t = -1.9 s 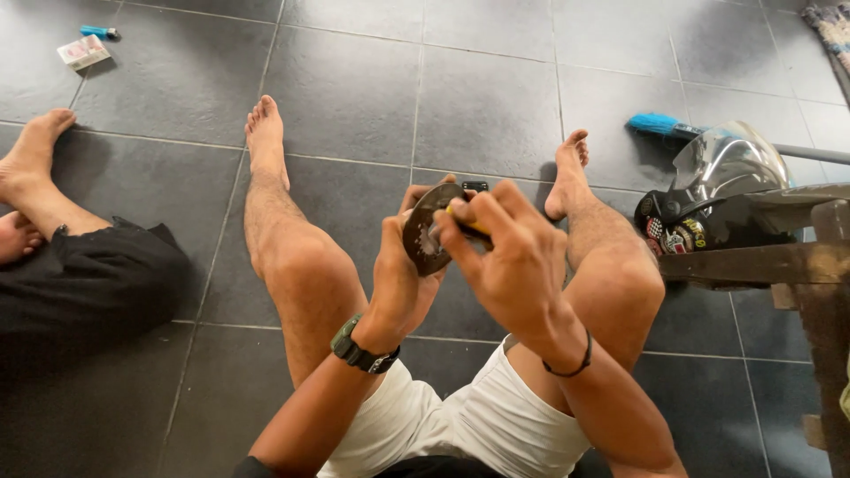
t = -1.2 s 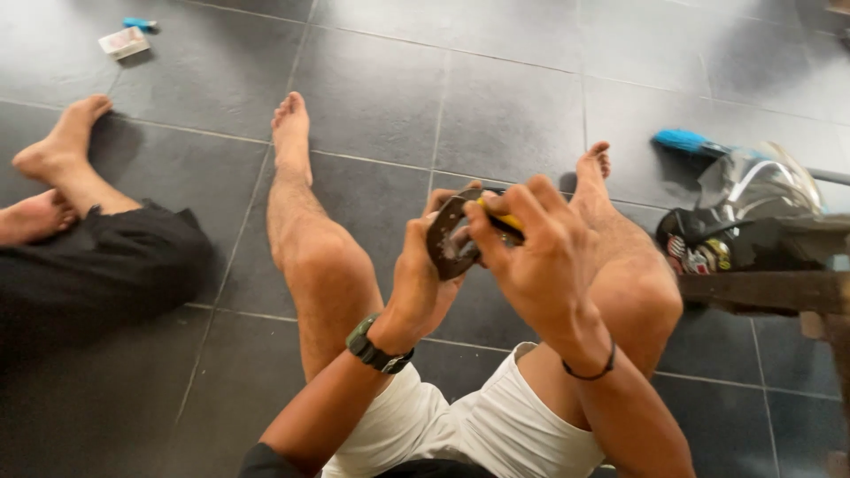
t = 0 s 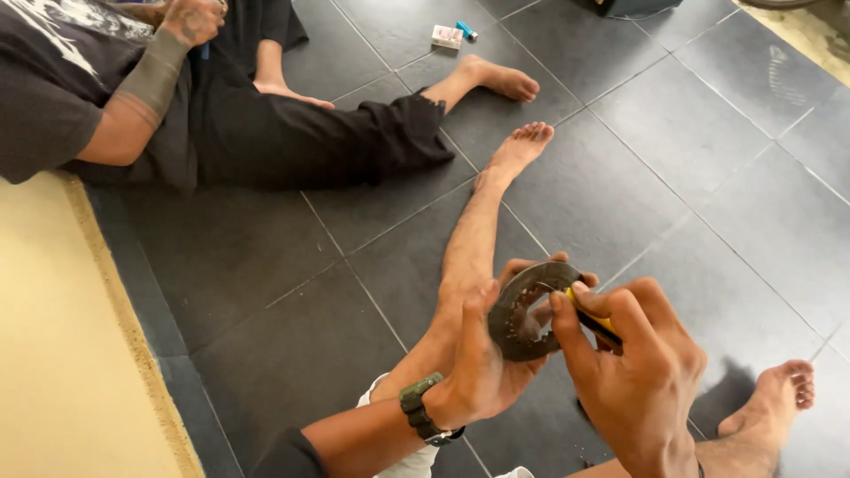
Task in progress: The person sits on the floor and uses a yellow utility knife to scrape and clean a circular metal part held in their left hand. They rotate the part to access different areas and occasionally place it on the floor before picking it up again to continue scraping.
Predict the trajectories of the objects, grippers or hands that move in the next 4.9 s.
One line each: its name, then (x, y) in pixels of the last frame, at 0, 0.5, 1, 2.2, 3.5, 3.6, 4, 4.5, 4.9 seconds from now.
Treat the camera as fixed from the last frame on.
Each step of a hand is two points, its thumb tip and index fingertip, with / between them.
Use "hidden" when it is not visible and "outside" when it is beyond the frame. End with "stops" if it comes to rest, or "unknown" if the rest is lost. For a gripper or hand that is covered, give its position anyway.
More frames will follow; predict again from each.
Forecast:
round dark metal clutch plate: (534, 311) (522, 324) (515, 329) (528, 345) (638, 344) (637, 344) (665, 370) (655, 375) (635, 356)
yellow utility knife: (594, 319) (577, 325) (577, 321) (589, 340) (653, 356) (687, 346) (724, 374) (687, 385) (654, 365)
left hand: (493, 277)/(558, 269) (488, 293)/(538, 289) (481, 300)/(528, 288) (505, 315)/(549, 307) (624, 316)/(661, 336) (630, 317)/(668, 333) (659, 340)/(696, 359) (651, 348)/(692, 362) (631, 332)/(670, 348)
right hand: (560, 295)/(582, 309) (547, 300)/(566, 318) (549, 298)/(568, 316) (564, 313)/(579, 329) (633, 335)/(650, 345) (663, 322)/(693, 345) (708, 350)/(733, 376) (673, 361)/(687, 374) (638, 344)/(656, 356)

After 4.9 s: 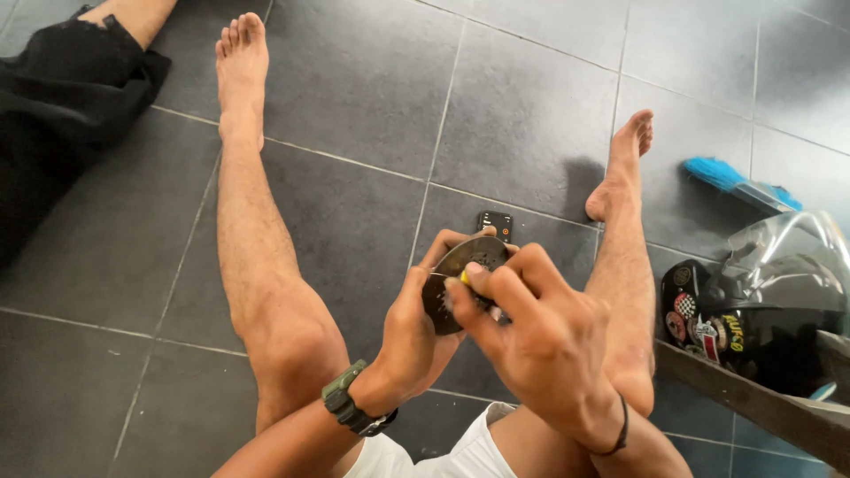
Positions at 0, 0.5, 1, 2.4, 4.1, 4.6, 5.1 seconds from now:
round dark metal clutch plate: (465, 284) (450, 285) (445, 284) (433, 288) (474, 449) (435, 463) (422, 462)
yellow utility knife: (481, 292) (491, 275) (467, 288) (470, 285) outside outside outside
left hand: (447, 263)/(491, 249) (428, 262)/(470, 250) (422, 265)/(460, 256) (392, 278)/(444, 246) (430, 432)/(503, 401) (388, 438)/(458, 405) (371, 441)/(434, 403)
right hand: (455, 281)/(478, 279) (464, 259)/(486, 265) (438, 278)/(461, 281) (446, 269)/(466, 267) outside unknown

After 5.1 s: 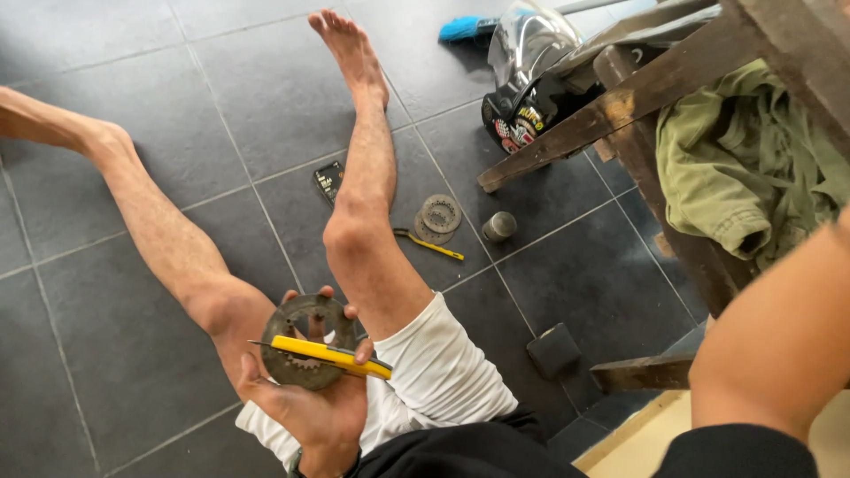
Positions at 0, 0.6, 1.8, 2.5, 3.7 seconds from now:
round dark metal clutch plate: (309, 341) (286, 345) (287, 346) (300, 322) (261, 337)
yellow utility knife: (329, 356) (306, 357) (309, 359) (323, 339) (289, 353)
white cigarette: hidden (522, 212) (515, 220) (518, 239) (515, 214)
left hand: (244, 349)/(293, 298) (225, 364)/(271, 306) (225, 361)/(284, 314) (243, 337)/(280, 277) (193, 367)/(232, 296)

